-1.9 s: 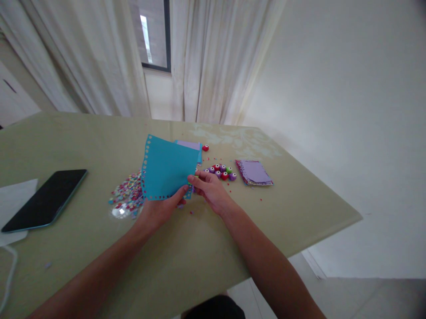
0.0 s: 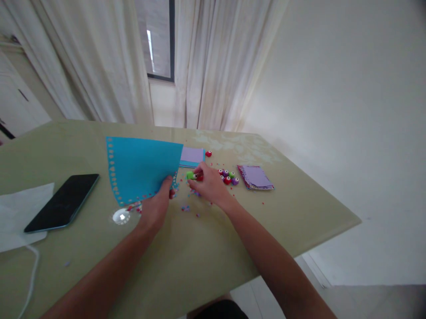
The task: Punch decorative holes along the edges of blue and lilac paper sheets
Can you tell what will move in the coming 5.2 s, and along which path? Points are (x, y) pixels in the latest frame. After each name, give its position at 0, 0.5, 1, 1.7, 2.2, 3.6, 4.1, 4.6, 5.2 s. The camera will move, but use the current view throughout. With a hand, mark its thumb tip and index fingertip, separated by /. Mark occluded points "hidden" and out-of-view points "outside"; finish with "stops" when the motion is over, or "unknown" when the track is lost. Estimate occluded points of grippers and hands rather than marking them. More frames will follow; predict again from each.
blue paper sheet with punched edges: (142, 168) (169, 173) (177, 177) (181, 174) (180, 175) hidden (167, 168) stops
green mini craft punch: (191, 176) (206, 182) (206, 184) (202, 188) (201, 188) (221, 192) stops
purple mini craft punch: hidden hidden hidden hidden hidden (171, 187) (206, 179) stops
left hand: (169, 177)/(171, 188) (189, 187)/(184, 200) (194, 191)/(190, 196) (196, 191)/(193, 190) (198, 190)/(194, 186) unknown
right hand: (188, 182)/(193, 175) (198, 188)/(203, 182) (201, 185)/(204, 183) (200, 183)/(205, 193) (199, 182)/(206, 192) (170, 191)/(170, 187) (199, 183)/(203, 175) (196, 187)/(202, 175) (197, 187)/(202, 175)

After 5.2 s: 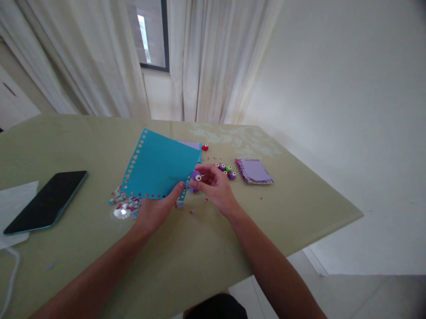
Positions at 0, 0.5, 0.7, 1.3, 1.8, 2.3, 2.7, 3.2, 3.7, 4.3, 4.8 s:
blue paper sheet with punched edges: (160, 166) (167, 167) (167, 167) (170, 167) (171, 169) (168, 167) (152, 161) (102, 157) (94, 156) (172, 165) (168, 166)
purple mini craft punch: (196, 177) (195, 180) (195, 178) (197, 181) (195, 182) (205, 173) (230, 181) (225, 185) (225, 185) hidden hidden
purple mini craft punch: hidden hidden hidden hidden hidden hidden hidden hidden (163, 177) (202, 180) (203, 178)
left hand: (181, 181)/(177, 180) (186, 185)/(184, 172) (188, 185)/(185, 173) (190, 188)/(187, 173) (190, 187)/(188, 176) (186, 184)/(182, 173) (174, 176)/(170, 172) (137, 165)/(143, 170) (132, 167)/(138, 172) (187, 184)/(185, 182) (188, 185)/(182, 181)
right hand: (189, 183)/(196, 170) (194, 177)/(195, 175) (196, 175)/(197, 174) (194, 175)/(198, 182) (192, 176)/(200, 185) (199, 174)/(202, 170) (229, 183)/(226, 178) (181, 176)/(178, 174) (163, 179)/(159, 174) (202, 175)/(203, 178) (204, 173)/(204, 179)

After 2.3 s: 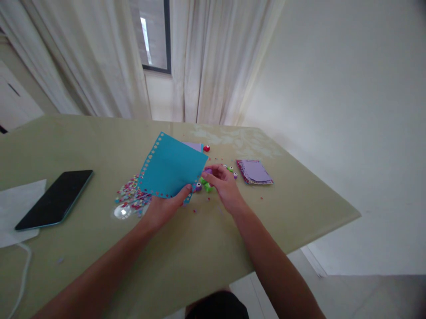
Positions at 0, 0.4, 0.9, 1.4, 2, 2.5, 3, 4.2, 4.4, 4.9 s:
blue paper sheet with punched edges: (172, 167) (156, 161) (109, 157) (101, 156) (176, 165) (173, 166) (174, 167) (179, 170) stops
purple mini craft punch: (208, 173) (232, 181) (226, 185) (226, 185) hidden hidden hidden hidden hidden hidden
purple mini craft punch: hidden hidden hidden (166, 176) (205, 179) (206, 177) (207, 177) (206, 178) stops
left hand: (190, 184)/(186, 173) (178, 175)/(173, 172) (143, 164)/(148, 169) (137, 166)/(143, 172) (191, 184)/(188, 182) (191, 184)/(185, 181) (194, 187)/(189, 182) (197, 191)/(192, 178) stops
right hand: (202, 174)/(204, 170) (230, 183)/(227, 178) (184, 176)/(181, 174) (166, 179)/(162, 174) (205, 175)/(206, 178) (207, 173)/(207, 179) (209, 171)/(207, 172) (205, 174)/(206, 178) (205, 174)/(206, 179) (205, 175)/(206, 181)

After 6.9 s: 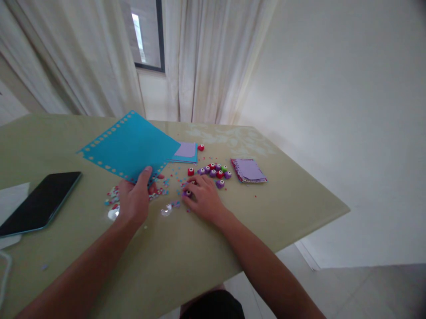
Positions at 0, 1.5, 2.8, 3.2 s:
blue paper sheet with punched edges: hidden (214, 149) (234, 147) (237, 147)
bunch of colorful mini craft punches: (213, 173) (216, 175) (190, 172) (182, 173)
right hand: (183, 196)/(183, 191) (225, 156)/(222, 158) (237, 159)/(236, 160) (240, 158)/(238, 160)

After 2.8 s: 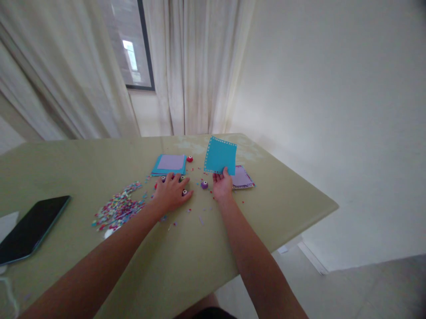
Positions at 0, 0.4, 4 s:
blue paper sheet with punched edges: (220, 156) (223, 155) (197, 164)
left hand: (190, 190)/(187, 180) (204, 189)/(209, 181) (181, 202)/(181, 201)
right hand: (224, 166)/(223, 168) (227, 166)/(225, 167) (206, 170)/(210, 172)

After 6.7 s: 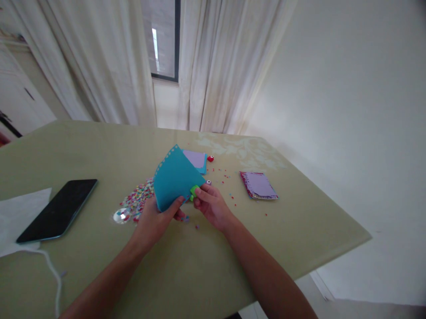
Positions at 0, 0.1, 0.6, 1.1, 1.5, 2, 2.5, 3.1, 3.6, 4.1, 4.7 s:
blue paper sheet with punched edges: (176, 179) (174, 178) (172, 178) (173, 179) (172, 179) (171, 179) (172, 178) (170, 177) (162, 167) stops
green mini craft punch: (194, 191) (196, 189) (199, 189) (196, 191) (197, 191) (197, 191) (196, 192) (199, 189) (222, 181) stops
left hand: (184, 197)/(179, 210) (184, 197)/(179, 208) (183, 196)/(177, 209) (183, 196)/(176, 209) (183, 197)/(177, 209) (184, 196)/(177, 209) (183, 196)/(177, 208) (181, 195)/(174, 210) (172, 190)/(166, 194) (169, 187)/(166, 198) (176, 191)/(172, 193)
right hand: (195, 189)/(199, 195) (196, 186)/(200, 194) (198, 184)/(201, 194) (196, 186)/(199, 196) (199, 182)/(199, 195) (198, 184)/(197, 194) (195, 186)/(197, 197) (197, 183)/(198, 190) (219, 182)/(220, 178) (191, 202)/(192, 194) (191, 194)/(193, 185)

